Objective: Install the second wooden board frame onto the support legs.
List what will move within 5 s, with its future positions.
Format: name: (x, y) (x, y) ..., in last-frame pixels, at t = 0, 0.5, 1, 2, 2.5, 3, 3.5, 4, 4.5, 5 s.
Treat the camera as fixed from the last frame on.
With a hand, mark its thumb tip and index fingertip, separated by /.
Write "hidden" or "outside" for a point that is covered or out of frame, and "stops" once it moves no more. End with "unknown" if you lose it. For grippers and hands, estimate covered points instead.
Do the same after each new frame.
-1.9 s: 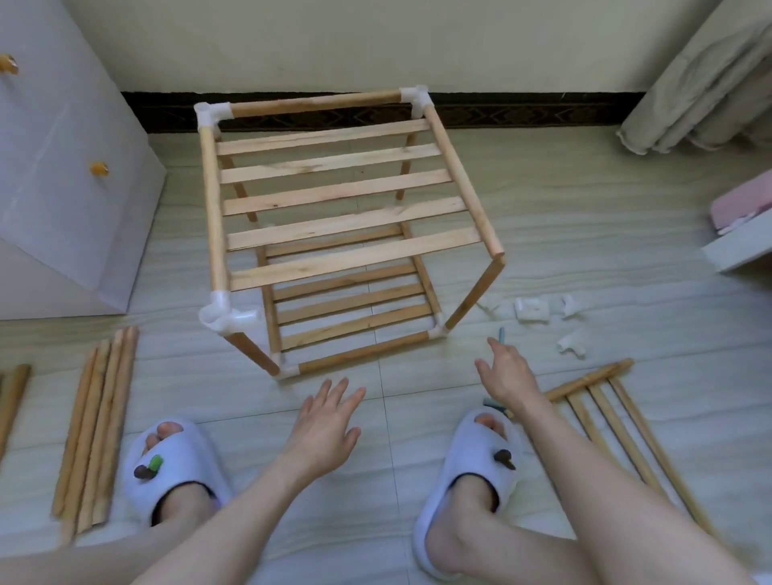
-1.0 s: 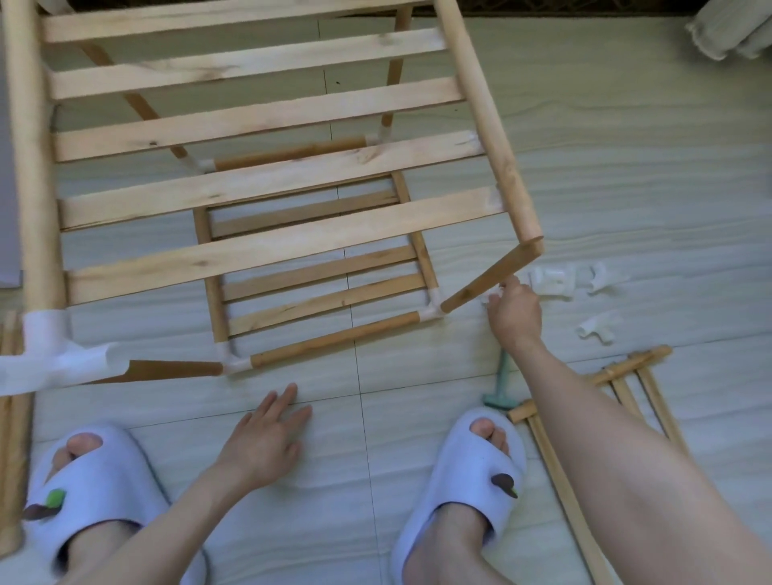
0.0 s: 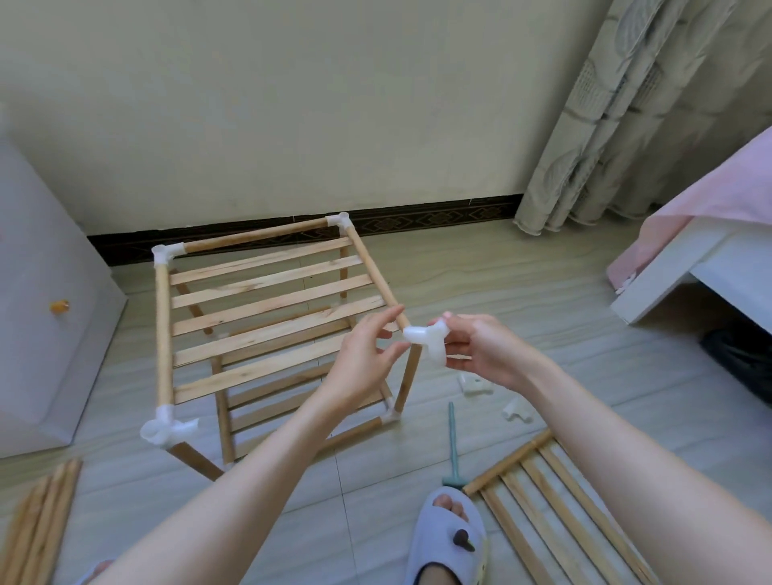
wooden slatted rack: (277, 326) (277, 326) (277, 326) (277, 326) (277, 326) (277, 326) (273, 323) (266, 320) (266, 320) (294, 318)
white plastic corner connector: (429, 338) (432, 305) (431, 322) (415, 297) (405, 297) (433, 323) (424, 356) (411, 345) (410, 342) (408, 352)
left hand: (409, 338)/(406, 303) (427, 314)/(422, 305) (433, 322)/(424, 305) (400, 296)/(411, 278) (412, 305)/(413, 307) (395, 326)/(400, 319) (398, 324)/(394, 295) (394, 313)/(394, 291) (388, 318)/(394, 297) (338, 352)/(351, 312)
right hand: (441, 315)/(426, 328) (437, 301)/(436, 293) (435, 296)/(441, 314) (418, 288)/(410, 294) (414, 294)/(414, 291) (439, 317)/(439, 319) (427, 349)/(433, 348) (414, 335)/(425, 336) (420, 339)/(420, 337) (405, 318)/(414, 314)

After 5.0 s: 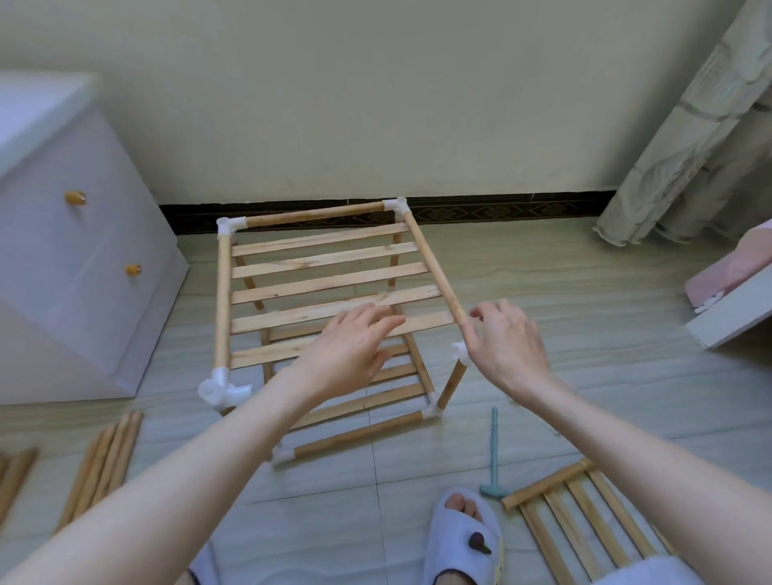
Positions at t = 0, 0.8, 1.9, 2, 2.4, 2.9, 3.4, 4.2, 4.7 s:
white plastic corner connector: (222, 390) (222, 390) (222, 390) (222, 390) (222, 390) (222, 390) (222, 395) (222, 395) (249, 455)
round wooden rod: (237, 430) (237, 430) (237, 430) (237, 430) (237, 430) (237, 430) (237, 430) (257, 493) (271, 538)
round wooden rod: hidden (48, 517) (67, 450) (42, 428) (195, 261) (382, 348) (365, 357) (258, 354) (266, 333)
left hand: (390, 345)/(408, 304) outside/(6, 512) (45, 486)/(52, 457) (17, 457)/(33, 425) (138, 281)/(170, 243) (212, 369)/(214, 343) (220, 391)/(219, 374) (227, 383)/(213, 382) (246, 445)/(253, 435)
right hand: (465, 317)/(474, 313) (76, 487)/(81, 445) (115, 457)/(140, 447) (76, 409)/(83, 416) (195, 250)/(180, 256) (400, 339)/(394, 336) (377, 343)/(368, 345) (241, 371)/(242, 373) (241, 344)/(241, 341)

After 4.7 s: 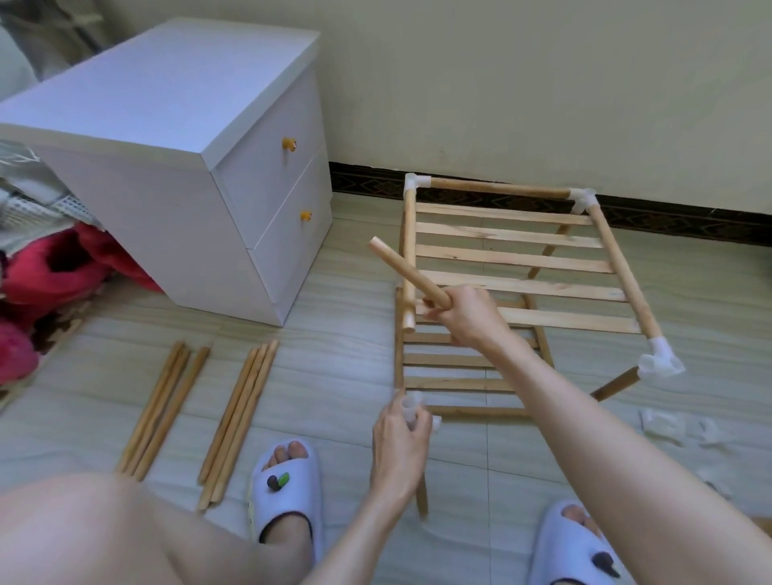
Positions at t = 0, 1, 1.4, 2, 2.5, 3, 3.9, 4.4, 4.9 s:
white plastic corner connector: (416, 410) (337, 342) (262, 306) (370, 377) (395, 421) (372, 444) (404, 435) (370, 411) (362, 406)
round wooden rod: (421, 489) (421, 449) (449, 481) (498, 451) (447, 402) (396, 423) (438, 392) (422, 364) (405, 357)
round wooden rod: (449, 303) (438, 428) (472, 464) (518, 456) (467, 418) (441, 516) (434, 468) stops
left hand: (421, 400)/(421, 393) (308, 322)/(345, 328) (246, 291)/(267, 288) (372, 366)/(380, 366) (414, 407)/(425, 395) (392, 444)/(390, 438) (418, 432)/(421, 414) (379, 402)/(382, 393) (371, 405)/(371, 391)
right hand: (426, 307)/(423, 304) (398, 432)/(403, 455) (421, 449)/(411, 470) (487, 418)/(471, 425) (433, 409)/(430, 406) (446, 477)/(446, 475) (428, 407)/(429, 405) (427, 379)/(424, 378) (418, 378)/(414, 377)

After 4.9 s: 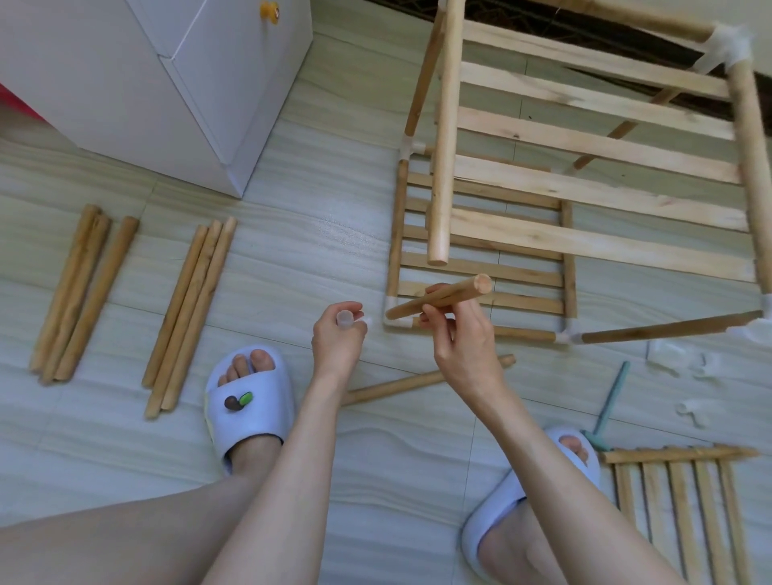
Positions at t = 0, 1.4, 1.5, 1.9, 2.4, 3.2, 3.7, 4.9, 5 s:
white plastic corner connector: (347, 318) (372, 283) (375, 283) (420, 309) (478, 321) (456, 344) (477, 345) (436, 273) (435, 271)
round wooden rod: (439, 298) (413, 316) (421, 340) stops
left hand: (360, 321)/(362, 303) (364, 277)/(365, 263) (365, 277)/(364, 258) (406, 305)/(387, 303) (445, 336)/(449, 316) (439, 318)/(449, 307) (469, 343)/(485, 330) (406, 270)/(433, 252) (405, 270)/(432, 251)
right hand: (431, 303)/(425, 299) (412, 313)/(418, 299) (436, 314)/(432, 308) (453, 327)/(430, 305) (492, 350)/(500, 317) (440, 385)/(461, 314) (480, 352)/(494, 327) (434, 295)/(446, 258) (429, 295)/(440, 260)

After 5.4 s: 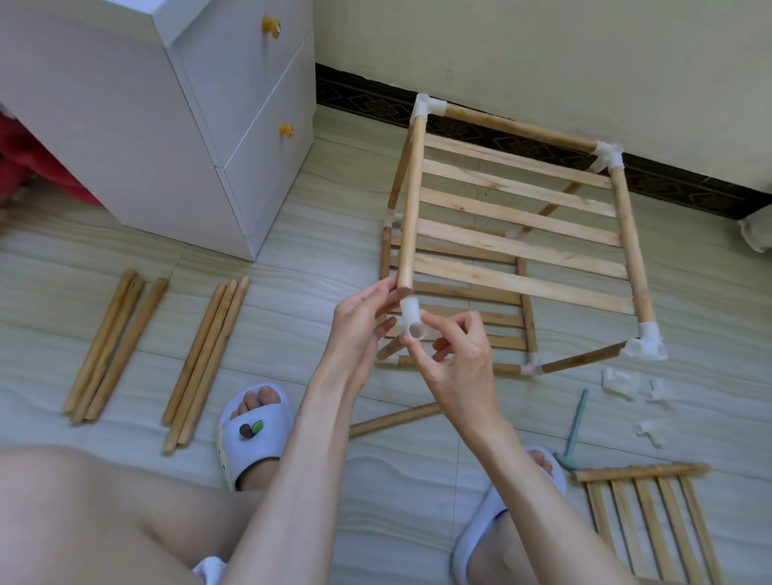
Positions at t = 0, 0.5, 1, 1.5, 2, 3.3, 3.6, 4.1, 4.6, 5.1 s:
wooden slatted rack: (513, 232) (518, 234) (516, 237) (517, 232) (522, 244) (539, 285) (525, 289) (520, 283) stops
white plastic corner connector: (413, 317) (415, 312) (416, 306) (414, 300) (435, 322) (554, 426) stops
left hand: (389, 287)/(408, 278) (406, 270)/(418, 290) (416, 276)/(432, 292) (421, 239)/(439, 265) (435, 256)/(452, 277) (401, 207)/(402, 195) (387, 241)/(392, 226) (373, 209)/(396, 236) (389, 202)/(404, 240) (377, 213)/(395, 227)
right hand: (404, 336)/(417, 311) (403, 330)/(420, 308) (409, 320)/(422, 300) (414, 310)/(422, 297) (431, 329)/(443, 294) (421, 234)/(414, 206) (418, 262)/(405, 232) (426, 269)/(407, 240) stops

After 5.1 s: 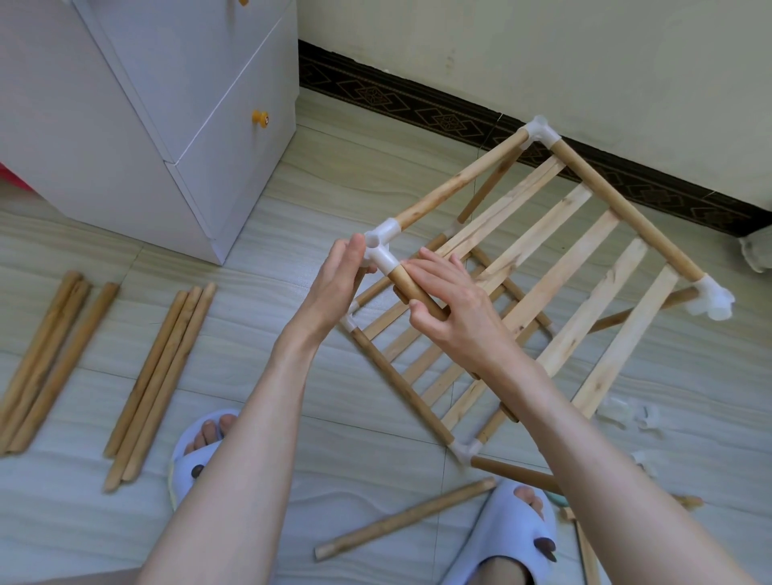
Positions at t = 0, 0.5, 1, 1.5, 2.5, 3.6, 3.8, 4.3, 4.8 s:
wooden slatted rack: (525, 308) (527, 304) (530, 310) (527, 310) (519, 301) (516, 283) (510, 267) (510, 258) (510, 258)
white plastic corner connector: (557, 494) (557, 494) (557, 494) (557, 494) (557, 494) (428, 386) (400, 360) (387, 334) (387, 334)
round wooden rod: (404, 519) (404, 519) (404, 519) (404, 519) (404, 519) (404, 519) (404, 519) (487, 557) (503, 574)
left hand: (360, 231)/(381, 244) (375, 284)/(382, 263) (377, 305)/(385, 287) (363, 306)/(374, 285) (371, 220)/(366, 221) (423, 364)/(432, 352) (389, 330)/(407, 323) (373, 320)/(384, 288) (380, 322)/(391, 285)
right hand: (415, 302)/(395, 263) (416, 301)/(406, 260) (373, 274)/(379, 262) (366, 277)/(370, 258) (483, 370)/(488, 314) (484, 470)/(480, 448) (471, 487)/(460, 462) (437, 489)/(430, 478) (442, 482)/(433, 476)

